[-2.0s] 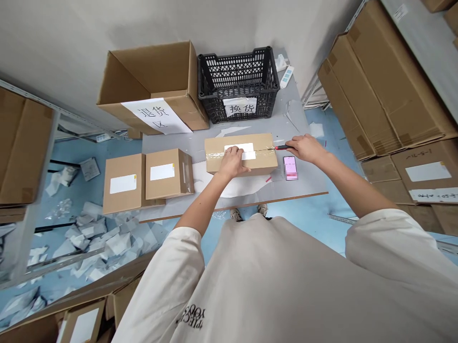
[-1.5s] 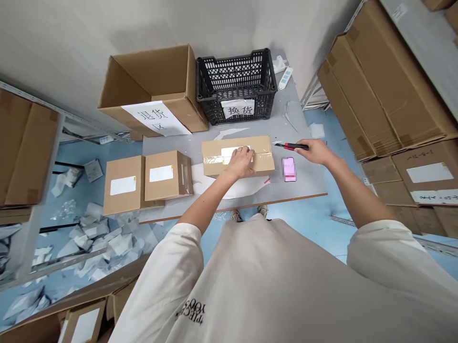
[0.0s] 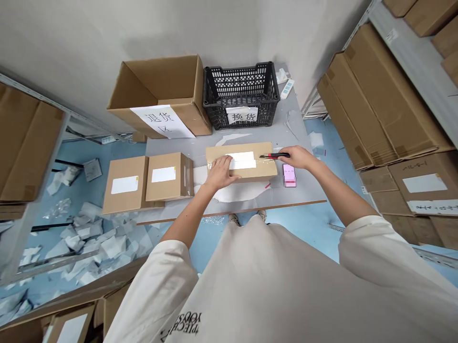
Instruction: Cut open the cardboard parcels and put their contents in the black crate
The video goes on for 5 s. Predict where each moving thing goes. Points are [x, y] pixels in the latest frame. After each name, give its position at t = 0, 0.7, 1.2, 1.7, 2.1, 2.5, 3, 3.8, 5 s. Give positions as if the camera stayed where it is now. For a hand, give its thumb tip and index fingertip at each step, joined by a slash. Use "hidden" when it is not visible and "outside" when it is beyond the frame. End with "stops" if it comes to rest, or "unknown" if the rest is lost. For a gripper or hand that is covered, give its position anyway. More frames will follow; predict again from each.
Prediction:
red and black utility knife: [276, 155] [254, 156] [285, 153] [292, 157] [289, 157] [287, 152] [284, 154] [289, 158] [288, 153]
left hand: [239, 178]/[236, 158] [237, 176]/[234, 157] [235, 175]/[235, 159] [259, 176]/[260, 160] [260, 175]/[262, 159] [259, 177]/[260, 158] [259, 179]/[261, 161] [259, 162]/[262, 151] [259, 158]/[256, 144]
right hand: [278, 158]/[277, 159] [257, 159]/[257, 158] [285, 155]/[284, 155] [296, 160]/[293, 160] [292, 160]/[289, 161] [288, 156]/[288, 158] [283, 160]/[290, 162] [287, 157]/[288, 163] [291, 157]/[289, 149]

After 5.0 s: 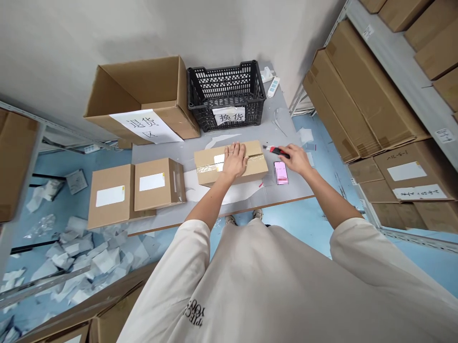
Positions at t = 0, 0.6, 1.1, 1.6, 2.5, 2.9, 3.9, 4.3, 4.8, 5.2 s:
long cardboard parcel with white label: [230, 163] [233, 167] [229, 163] [220, 163] [220, 169] stops
red and black utility knife: [278, 152] [247, 146] [248, 160] [251, 152] [258, 162] [266, 156] [272, 166] [277, 165] [262, 166] [262, 166]
left hand: [248, 159]/[245, 145] [234, 186]/[232, 169] [219, 169]/[215, 160] [239, 167]/[226, 152] [230, 184]/[231, 163] [229, 185]/[230, 166] [229, 187]/[229, 166] [233, 176]/[229, 159] [228, 163]/[229, 155] [230, 162]/[228, 147]
right hand: [280, 155]/[278, 147] [249, 151]/[247, 146] [248, 165]/[248, 161] [248, 157]/[252, 156] [253, 162]/[257, 167] [262, 160]/[265, 160] [265, 171]/[266, 170] [269, 163]/[273, 166] [262, 171]/[260, 164] [263, 172]/[259, 165]

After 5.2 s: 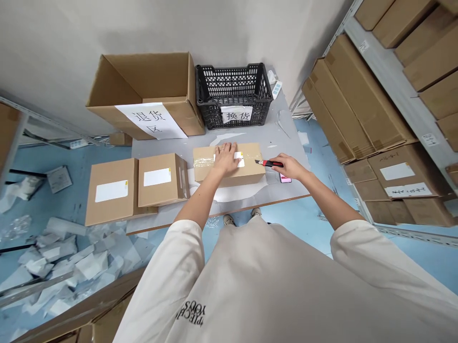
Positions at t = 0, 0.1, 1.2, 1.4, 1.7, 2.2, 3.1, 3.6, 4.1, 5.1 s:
long cardboard parcel with white label: [228, 163] [229, 163] [229, 163] [229, 164] [229, 165] [229, 166] [230, 166] [236, 172] [235, 167] [236, 171]
red and black utility knife: [270, 163] [270, 163] [271, 158] [272, 156] [278, 152] [273, 172] [277, 183] stops
left hand: [239, 158]/[236, 143] [239, 158]/[237, 144] [240, 158]/[235, 146] [240, 159]/[235, 147] [240, 160]/[235, 147] [239, 164]/[234, 149] [206, 174]/[195, 164] [212, 181]/[202, 171] [213, 183]/[202, 173] [213, 203]/[223, 187]
right hand: [272, 168]/[267, 162] [272, 168]/[267, 162] [270, 161]/[268, 155] [273, 159]/[269, 154] [280, 155]/[279, 150] [272, 174]/[274, 174] [261, 160]/[260, 155] [266, 159]/[266, 154] [253, 146]/[256, 144] [246, 162]/[253, 148]

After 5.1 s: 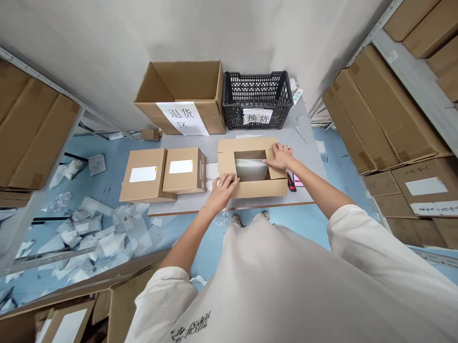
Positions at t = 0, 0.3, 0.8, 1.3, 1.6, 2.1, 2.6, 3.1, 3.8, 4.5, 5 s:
long cardboard parcel with white label: [252, 168] [253, 168] [251, 167] [252, 168] [253, 168] [255, 167] [255, 166] [255, 168] [246, 170] [242, 172] [248, 170]
book with green and white cover: [249, 169] [249, 169] [249, 169] [249, 169] [249, 169] [239, 167] [237, 167] [238, 171] [333, 100] [306, 168] [307, 166]
translucent white foam wrap: [250, 169] [250, 169] [250, 169] [250, 169] [250, 169] [245, 168] [241, 169] [242, 172] [329, 114] [303, 171] [306, 171]
left hand: [228, 194]/[239, 181] [229, 195]/[237, 174] [227, 192]/[223, 161] [224, 193]/[230, 161] [226, 185]/[226, 155] [229, 184]/[230, 153] [231, 185]/[230, 153] [230, 186]/[227, 153] [221, 186]/[224, 155] [219, 186]/[214, 160] [199, 180]/[186, 168]
right hand: [262, 160]/[270, 148] [263, 160]/[270, 147] [265, 159]/[271, 149] [291, 154]/[290, 142] [295, 160]/[298, 156] [265, 160]/[261, 155] [254, 168]/[254, 163] [256, 169]/[255, 169] [341, 123]/[339, 121] [312, 176]/[314, 176] [295, 179]/[292, 169]

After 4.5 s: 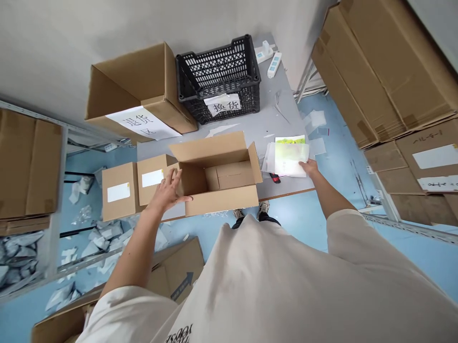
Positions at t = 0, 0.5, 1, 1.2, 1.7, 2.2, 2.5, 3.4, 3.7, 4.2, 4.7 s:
long cardboard parcel with white label: [215, 175] [220, 171] [223, 170] [221, 166] [212, 147] [187, 135] [186, 131] [182, 125] stops
book with green and white cover: [291, 155] [289, 154] [289, 154] [289, 154] [289, 154] [289, 154] [289, 154] [289, 156] [289, 156] [289, 155] [280, 150]
left hand: [191, 195]/[181, 169] [168, 194]/[154, 183] [197, 205]/[193, 182] [189, 187]/[195, 182] [181, 171]/[177, 161] [170, 157]/[158, 146] [175, 161]/[171, 149] [265, 173]/[267, 165] [275, 174]/[275, 166] [279, 175]/[277, 166] [265, 164]/[268, 156]
right hand: [298, 162]/[301, 162] [271, 175]/[269, 163] [258, 190]/[252, 169] [251, 180]/[252, 171] [242, 159]/[249, 147] [209, 135]/[213, 128] [214, 133]/[222, 123] [299, 168]/[305, 163] [295, 169]/[304, 165] [292, 169]/[302, 167] [292, 155]/[296, 150]

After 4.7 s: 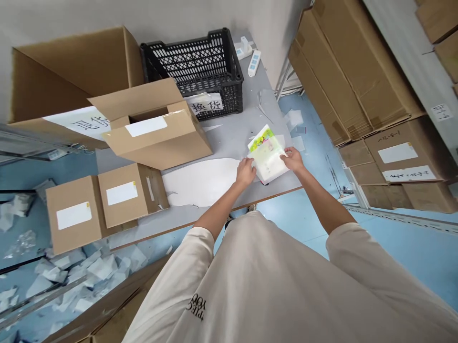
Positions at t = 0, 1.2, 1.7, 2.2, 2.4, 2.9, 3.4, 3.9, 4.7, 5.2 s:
book with green and white cover: [267, 152] [223, 190] [221, 191] [223, 190] [222, 190] [218, 193] [227, 176] [204, 181] [201, 185] [195, 179]
translucent white foam wrap: [269, 159] [220, 186] [215, 187] [208, 193] [202, 194] [195, 196] [195, 194] [173, 217] stops
left hand: [253, 168]/[255, 159] [210, 193]/[208, 190] [218, 205]/[218, 191] [207, 204]/[204, 195] [210, 205]/[205, 195] [210, 205]/[206, 195] [203, 201]/[203, 192] [206, 176]/[209, 170] [182, 178]/[188, 181] [196, 179]/[202, 175]
right hand: [279, 157]/[282, 152] [236, 195]/[236, 185] [233, 197]/[233, 186] [235, 190]/[237, 181] [235, 189]/[236, 185] [230, 189]/[231, 187] [238, 173]/[240, 170] [211, 181]/[210, 174] [215, 181]/[221, 175] [207, 188]/[203, 179]

